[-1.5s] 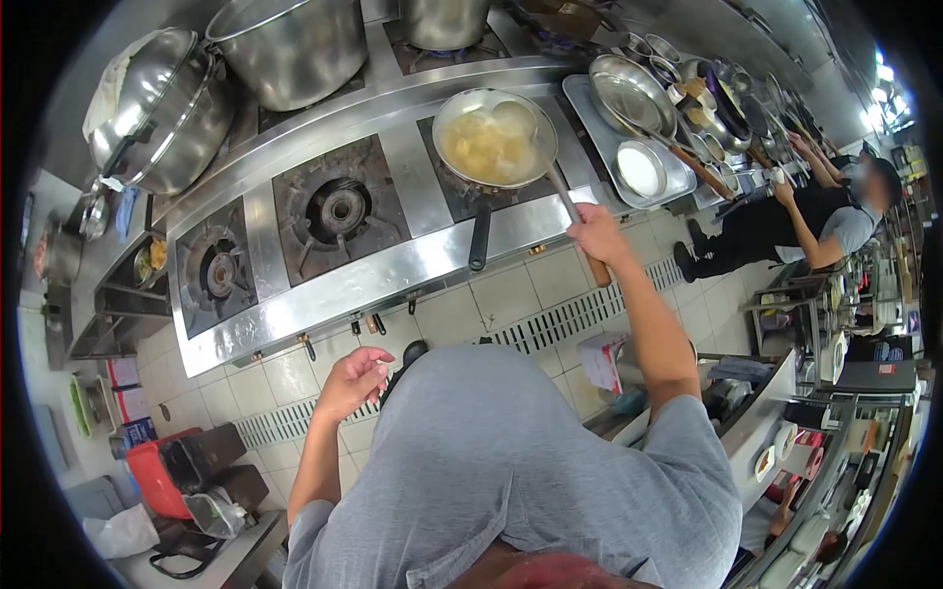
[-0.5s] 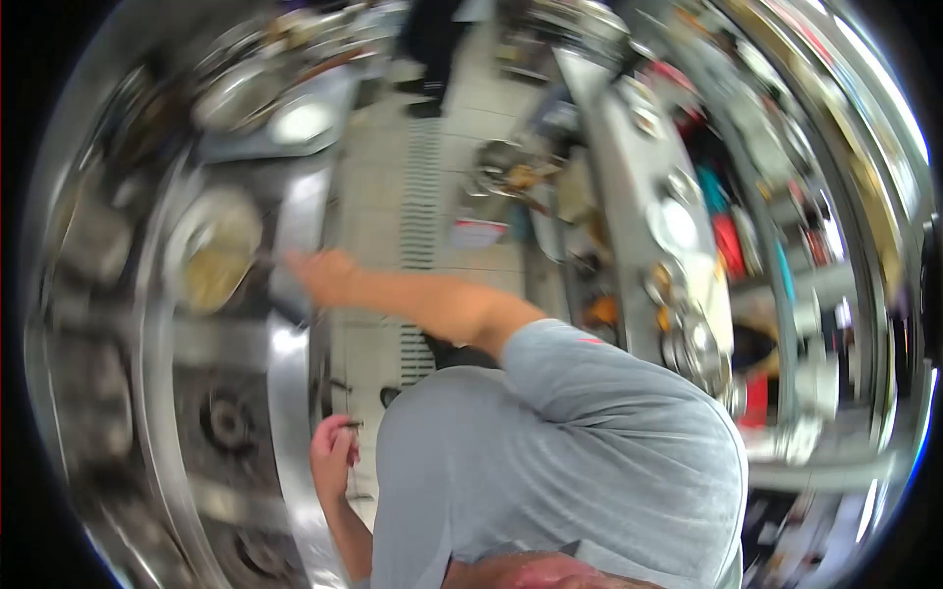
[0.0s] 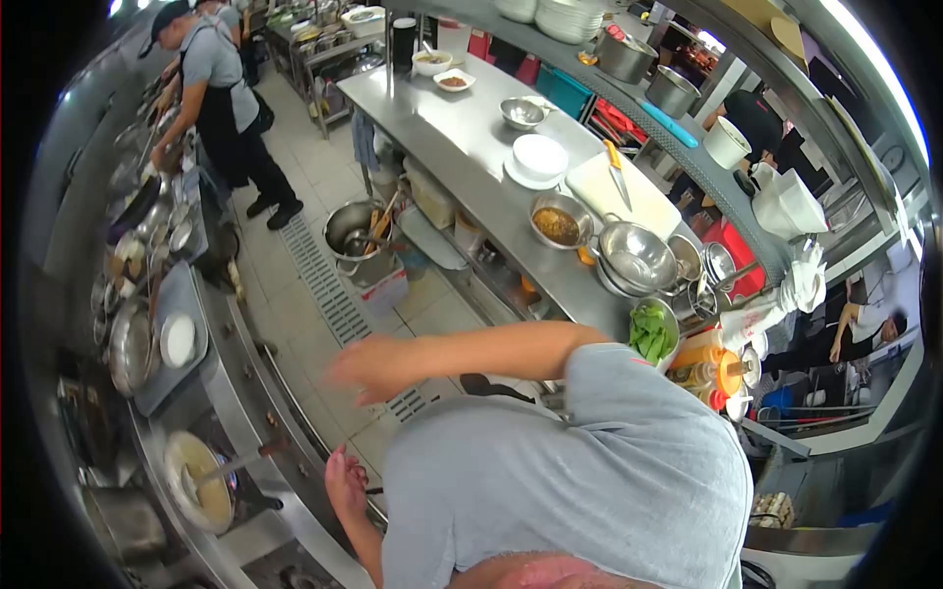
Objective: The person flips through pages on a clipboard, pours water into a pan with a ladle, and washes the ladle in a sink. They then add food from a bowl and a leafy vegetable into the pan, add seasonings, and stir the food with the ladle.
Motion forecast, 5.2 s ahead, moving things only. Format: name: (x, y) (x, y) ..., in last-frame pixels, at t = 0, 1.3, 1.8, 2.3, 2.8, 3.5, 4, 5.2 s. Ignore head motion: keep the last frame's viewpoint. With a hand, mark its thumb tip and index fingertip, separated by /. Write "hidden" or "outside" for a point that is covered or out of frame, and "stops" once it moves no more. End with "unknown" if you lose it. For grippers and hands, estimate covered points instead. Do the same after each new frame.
steel ladle with wooden handle: (230, 467) (230, 467) (230, 467) (230, 467) (230, 467) (230, 467) (208, 457) (195, 463)
left hand: (336, 455)/(342, 449) (390, 379)/(397, 376) (388, 379)/(395, 377) (381, 395)/(387, 391) (340, 541)/(344, 536) outside outside (319, 581)/(323, 574)
right hand: (363, 397)/(340, 375) (670, 88)/(671, 90) (669, 72)/(669, 72) (623, 51)/(618, 49) (211, 417)/(203, 407) (264, 466)/(239, 446) (249, 452)/(235, 442) (235, 474)/(230, 460)

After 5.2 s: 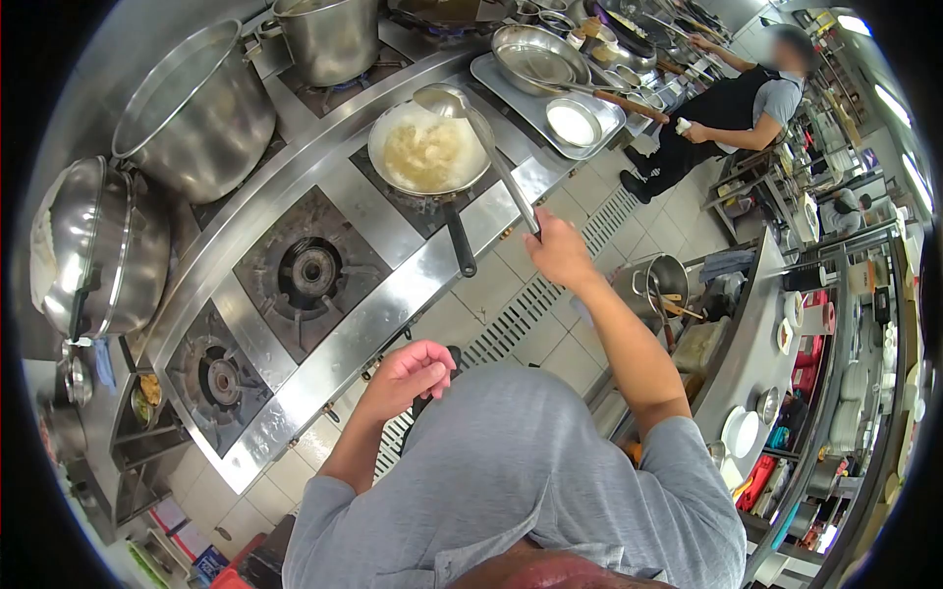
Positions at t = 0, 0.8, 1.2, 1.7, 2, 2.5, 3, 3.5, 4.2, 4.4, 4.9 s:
steel ladle with wooden handle: (498, 163) (493, 173) (501, 195) (530, 215) (571, 255) (617, 359) (628, 353) (608, 309) (502, 230) (491, 243) (445, 258)
green bok choy leaf: hidden hidden hidden hidden hidden (646, 564) (660, 569) (681, 583) (736, 510) (753, 485) (733, 446)
left hand: (443, 366)/(450, 368) (438, 339)/(456, 347) (465, 304)/(484, 298) (542, 280)/(558, 286) (592, 351)/(596, 349) (619, 444)/(620, 440) (625, 451)/(628, 446) (613, 402)/(616, 399) (531, 349)/(533, 341) (522, 367)/(523, 356) (486, 364)/(483, 349)
right hand: (528, 236)/(538, 228) (525, 252)/(533, 240) (524, 259)/(528, 256) (555, 353)/(552, 353) (617, 439)/(614, 425) (641, 581)/(647, 575) (644, 583)/(645, 580) outside (715, 516)/(725, 515) (725, 486)/(735, 486) (713, 440)/(722, 433)

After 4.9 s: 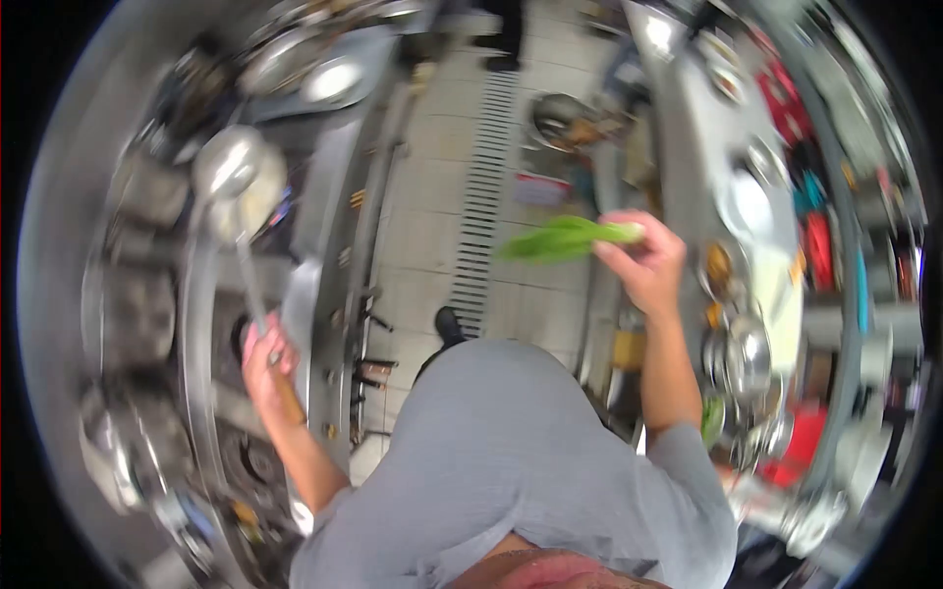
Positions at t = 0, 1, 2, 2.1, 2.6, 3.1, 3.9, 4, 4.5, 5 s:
steel ladle with wooden handle: (248, 275) (193, 307) (223, 208) (236, 180) (256, 158) (238, 194) (245, 204) (251, 193) (400, 147) (316, 117)
green bok choy leaf: (569, 239) (254, 187) (186, 213) stops
left hand: (266, 332)/(271, 321) (227, 346)/(228, 341) (281, 208)/(283, 204) (289, 191)/(287, 186) (295, 338)/(293, 327) (299, 367)/(300, 356) (299, 357)/(299, 346) (298, 356)/(299, 345) (307, 331)/(307, 322) (317, 338)/(317, 328)
right hand: (598, 244)/(605, 226) (266, 148)/(272, 148) (286, 241)/(280, 240) (287, 207)/(282, 208) (295, 166)/(298, 159) (269, 206)/(274, 200) (278, 197)/(280, 200) (293, 183)/(292, 188) (470, 145)/(442, 138) (388, 124)/(368, 117)

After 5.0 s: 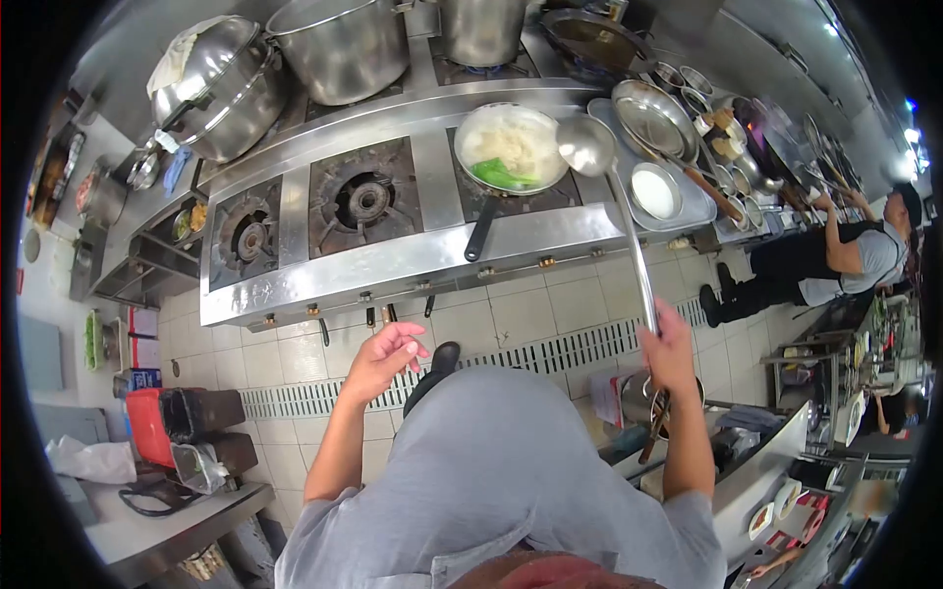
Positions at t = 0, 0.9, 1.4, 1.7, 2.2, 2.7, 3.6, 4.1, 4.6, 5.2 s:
steel ladle with wooden handle: (632, 243) (562, 196) (571, 180) (577, 188) (570, 207) (584, 174) (558, 185) (550, 191) (533, 213) (533, 213)
left hand: (415, 344)/(423, 334) (385, 357)/(391, 344) (370, 391)/(387, 384) (273, 575)/(315, 562) (267, 552)/(338, 551) (272, 408)/(352, 373) (274, 327)/(325, 318) (291, 297)/(338, 294) (379, 267)/(415, 291) (539, 532)/(540, 523)
right hand: (643, 332)/(644, 302) (589, 216)/(583, 222) (589, 227)/(591, 226) (601, 250)/(596, 230) (601, 267)/(599, 237) (604, 226)/(606, 209) (573, 238)/(575, 229) (558, 240)/(563, 232) (561, 257)/(545, 269) (533, 547)/(530, 545)

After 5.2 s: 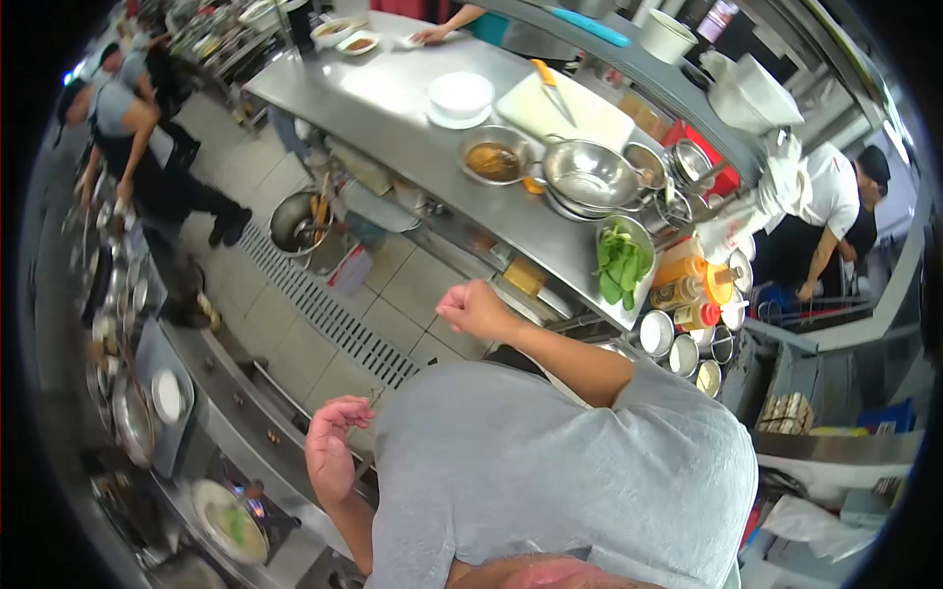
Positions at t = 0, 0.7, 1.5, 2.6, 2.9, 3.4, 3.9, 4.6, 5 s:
left hand: (333, 440)/(356, 406) (654, 236)/(651, 230) (751, 202)/(761, 213) (758, 190)/(779, 234) (741, 209)/(745, 231) (586, 133)/(571, 135) (205, 122)/(229, 125) (356, 455)/(355, 444) (340, 499)/(338, 491)
right hand: (441, 316)/(446, 315) (750, 238)/(746, 237) (773, 217)/(763, 205) (789, 247)/(769, 218) (737, 233)/(744, 215) (486, 279)/(486, 261) (352, 415)/(329, 383) (326, 382)/(319, 369) (237, 478)/(256, 477)

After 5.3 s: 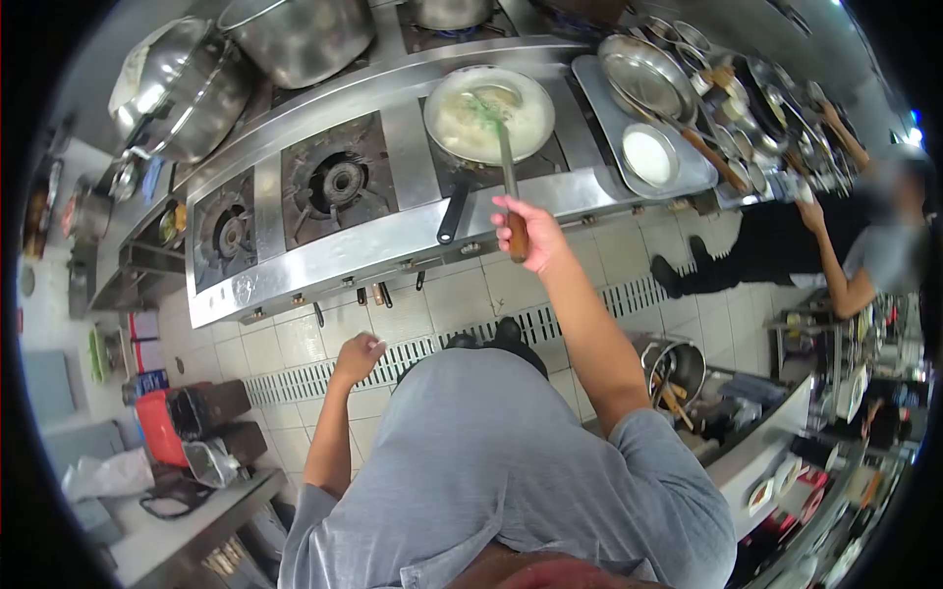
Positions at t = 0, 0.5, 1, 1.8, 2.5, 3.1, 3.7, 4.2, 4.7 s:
steel ladle with wooden handle: (507, 165) (539, 168) (532, 161) (501, 188) (529, 189) (561, 157) (537, 176) (557, 151) (541, 160)
left hand: (383, 346)/(377, 344) (381, 404)/(382, 411) (358, 363)/(361, 370) (360, 373)/(365, 380) (359, 365)/(361, 373) (361, 370)/(365, 378) (362, 373)/(364, 381) stops
right hand: (512, 196)/(499, 204) (548, 219)/(545, 212) (539, 234)/(538, 218) (529, 261)/(520, 247) (546, 262)/(541, 246) (575, 222)/(582, 201) (561, 201)/(545, 201) (568, 213)/(567, 200) (558, 212)/(554, 203)

